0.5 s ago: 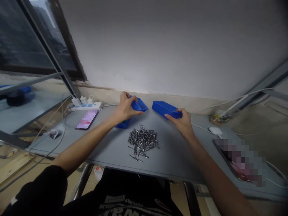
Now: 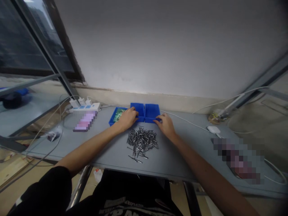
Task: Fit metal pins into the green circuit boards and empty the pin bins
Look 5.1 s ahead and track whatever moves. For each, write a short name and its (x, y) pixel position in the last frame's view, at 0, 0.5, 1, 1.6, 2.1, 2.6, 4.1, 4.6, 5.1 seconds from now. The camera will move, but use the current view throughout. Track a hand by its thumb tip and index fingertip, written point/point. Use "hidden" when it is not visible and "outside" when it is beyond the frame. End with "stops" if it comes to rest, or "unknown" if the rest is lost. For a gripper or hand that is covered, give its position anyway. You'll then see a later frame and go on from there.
empty blue plastic bin: (138, 112) (137, 118) stops
empty blue plastic bin: (153, 113) (152, 119) stops
left hand: (138, 118)/(137, 117) (135, 126)/(135, 126) (136, 137)/(138, 137) (140, 144)/(145, 137) (143, 135)/(147, 128) (147, 136)/(149, 134) (144, 138)/(148, 137) (145, 139)/(147, 139) (143, 138)/(145, 138)
right hand: (154, 119)/(154, 118) (155, 127)/(154, 126) (147, 194)/(145, 190) (143, 185)/(139, 182) (140, 189)/(137, 188) (143, 193)/(139, 193) (246, 163)/(235, 154) unknown

